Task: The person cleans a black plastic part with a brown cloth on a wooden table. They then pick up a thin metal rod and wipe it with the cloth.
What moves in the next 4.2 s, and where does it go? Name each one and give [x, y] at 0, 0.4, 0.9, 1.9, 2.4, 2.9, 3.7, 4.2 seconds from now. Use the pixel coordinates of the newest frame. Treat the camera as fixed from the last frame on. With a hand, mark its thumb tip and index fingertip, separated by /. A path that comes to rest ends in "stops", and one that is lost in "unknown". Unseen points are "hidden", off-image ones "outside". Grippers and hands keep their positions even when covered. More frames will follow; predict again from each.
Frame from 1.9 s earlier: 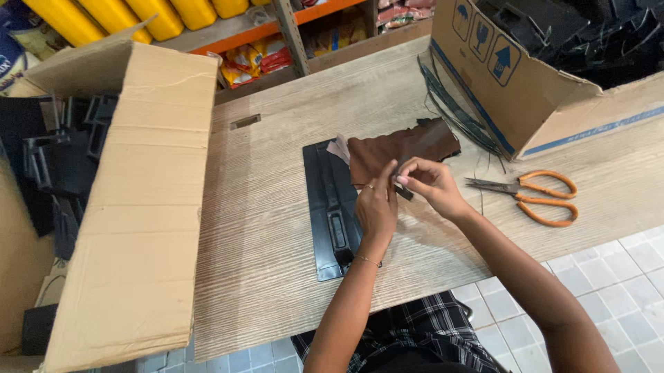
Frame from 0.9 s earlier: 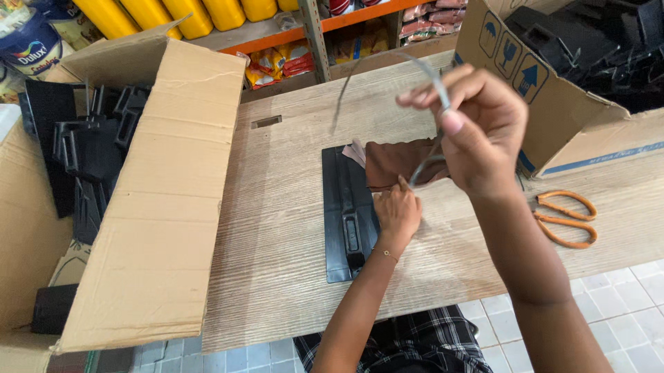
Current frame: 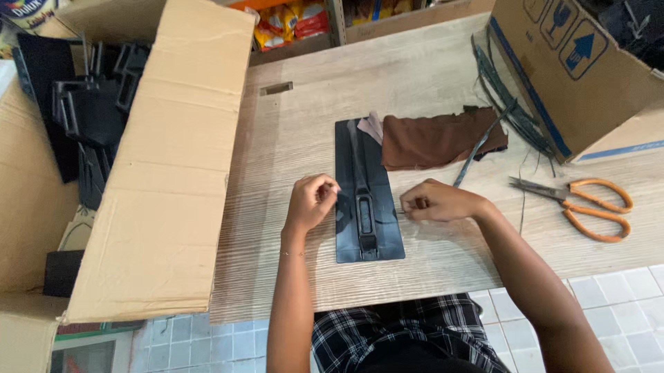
thin black tie strand: [378, 211] [385, 174] [382, 175] [360, 194] [359, 191] [368, 200] [361, 194] [368, 176]
left hand: [341, 191]/[340, 192] [355, 214]/[352, 172] [354, 203]/[345, 188] [330, 196]/[328, 193] [327, 173]/[327, 172] [349, 204]/[346, 202] [362, 196]/[357, 194] [370, 186]/[364, 173]
right hand: [408, 218]/[414, 217] [376, 214]/[380, 212] [379, 214]/[379, 210] [384, 196]/[386, 195] [394, 186]/[397, 179] [390, 209]/[393, 203] [354, 193]/[355, 186] [363, 175]/[361, 165]

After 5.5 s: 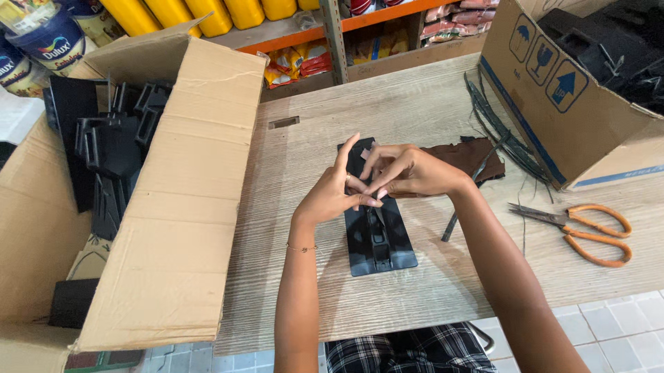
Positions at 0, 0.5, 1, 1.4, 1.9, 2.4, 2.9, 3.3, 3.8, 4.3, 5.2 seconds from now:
left hand: [377, 208]/[358, 137] [379, 202]/[356, 135] [377, 191]/[346, 127] [375, 195]/[350, 130] [377, 199]/[347, 132] [373, 191]/[344, 127] [377, 200]/[357, 134] [373, 192]/[343, 126] [379, 197]/[347, 127] [380, 192]/[343, 124] [380, 196]/[354, 131]
right hand: [375, 198]/[364, 193] [370, 193]/[374, 188] [374, 180]/[378, 180] [377, 191]/[371, 186] [367, 188]/[380, 186] [371, 176]/[373, 184] [372, 193]/[369, 190] [367, 186]/[383, 193] [374, 192]/[370, 190] [369, 180]/[377, 178] [372, 189]/[376, 186]

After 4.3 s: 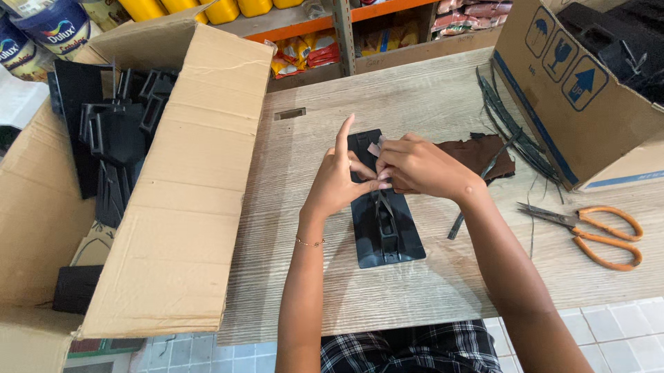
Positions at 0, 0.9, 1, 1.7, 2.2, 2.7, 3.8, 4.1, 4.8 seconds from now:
left hand: [390, 187]/[354, 116] [389, 191]/[365, 123] [388, 190]/[363, 123] [380, 191]/[361, 126] [381, 200]/[373, 140] [379, 198]/[381, 148] [369, 198]/[367, 193] [376, 200]/[370, 201] [375, 199]/[358, 194]
right hand: [378, 174]/[387, 172] [382, 184]/[386, 181] [380, 179]/[388, 177] [379, 179]/[379, 179] [379, 178]/[385, 176] [392, 188]/[396, 188] [371, 203]/[368, 194] [371, 206]/[376, 204] [380, 204]/[379, 200]

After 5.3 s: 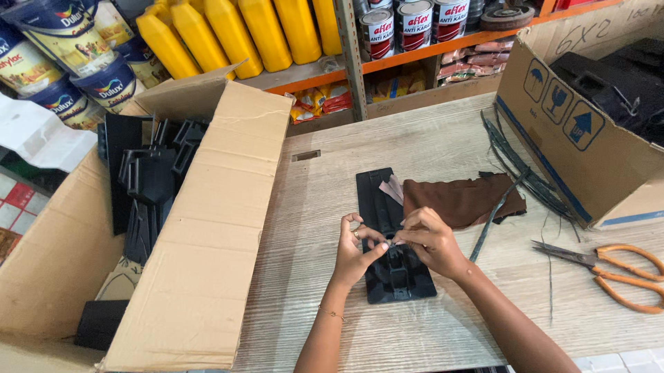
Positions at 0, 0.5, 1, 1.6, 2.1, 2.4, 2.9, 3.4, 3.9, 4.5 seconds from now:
left hand: [389, 247]/[364, 221] [387, 248]/[371, 215] [387, 248]/[371, 217] [384, 242]/[362, 228] [386, 236]/[360, 224] [386, 234]/[348, 214] [387, 236]/[351, 222] [386, 235]/[352, 218] [387, 240]/[359, 230] [386, 243]/[362, 228]
right hand: [398, 238]/[396, 236] [400, 236]/[391, 240] [391, 237]/[390, 237] [389, 240]/[386, 237] [391, 232]/[414, 244] [392, 232]/[411, 242] [391, 233]/[411, 240] [390, 234]/[412, 242] [385, 237]/[409, 246] [386, 235]/[415, 235]

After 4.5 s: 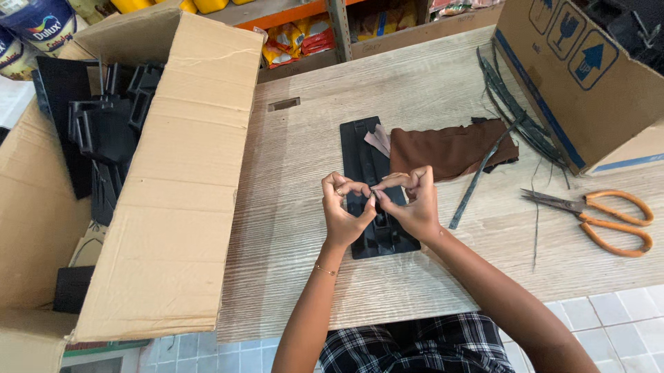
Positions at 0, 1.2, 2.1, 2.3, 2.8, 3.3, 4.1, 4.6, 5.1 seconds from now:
black plastic trowel: [375, 188] [375, 188] [375, 186] [375, 185] [375, 186] [374, 190] [373, 193] [374, 202] [378, 205]
thin black tie strand: [373, 194] [376, 190] [376, 193] [377, 195] [382, 191] [382, 192] [382, 197] [419, 234] [403, 208]
left hand: [374, 199]/[348, 184] [373, 194]/[356, 177] [374, 192]/[343, 167] [373, 194]/[345, 170] [382, 197]/[379, 183] [384, 200]/[378, 200] [387, 206]/[378, 208] [417, 233]/[410, 234] [400, 214]/[395, 212]
right hand: [374, 190]/[405, 189] [378, 189]/[395, 193] [376, 188]/[396, 206] [380, 191]/[406, 199] [381, 187]/[415, 181] [381, 185]/[415, 176] [380, 192]/[386, 187] [507, 82]/[500, 101] [407, 204]/[390, 193]

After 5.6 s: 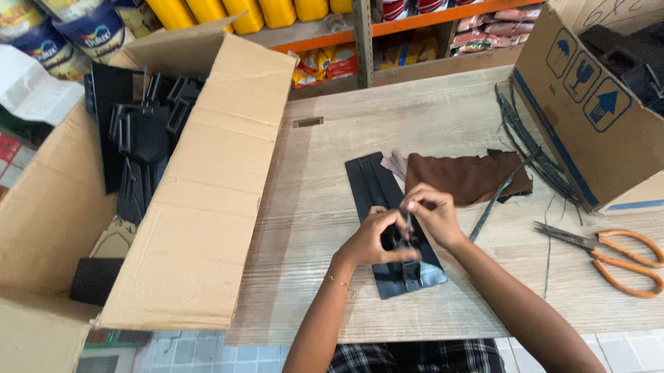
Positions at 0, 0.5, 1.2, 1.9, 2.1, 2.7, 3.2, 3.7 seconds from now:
black plastic trowel: [391, 223] [365, 193] [372, 196] [378, 195] [378, 194] [378, 193] [410, 205] [653, 118]
thin black tie strand: [409, 223] [380, 242] hidden hidden hidden hidden hidden hidden
left hand: [418, 255]/[407, 236] [390, 228]/[387, 194] [408, 244]/[381, 185] [399, 227]/[386, 188] [400, 226]/[386, 186] [390, 219]/[371, 193] [424, 250]/[396, 208] outside/[624, 141]
right hand: [402, 205]/[405, 209] [381, 252]/[383, 251] [377, 273]/[380, 267] [366, 327]/[360, 273] [353, 307]/[366, 276] [394, 217]/[391, 189] [432, 253]/[422, 208] outside/[661, 144]

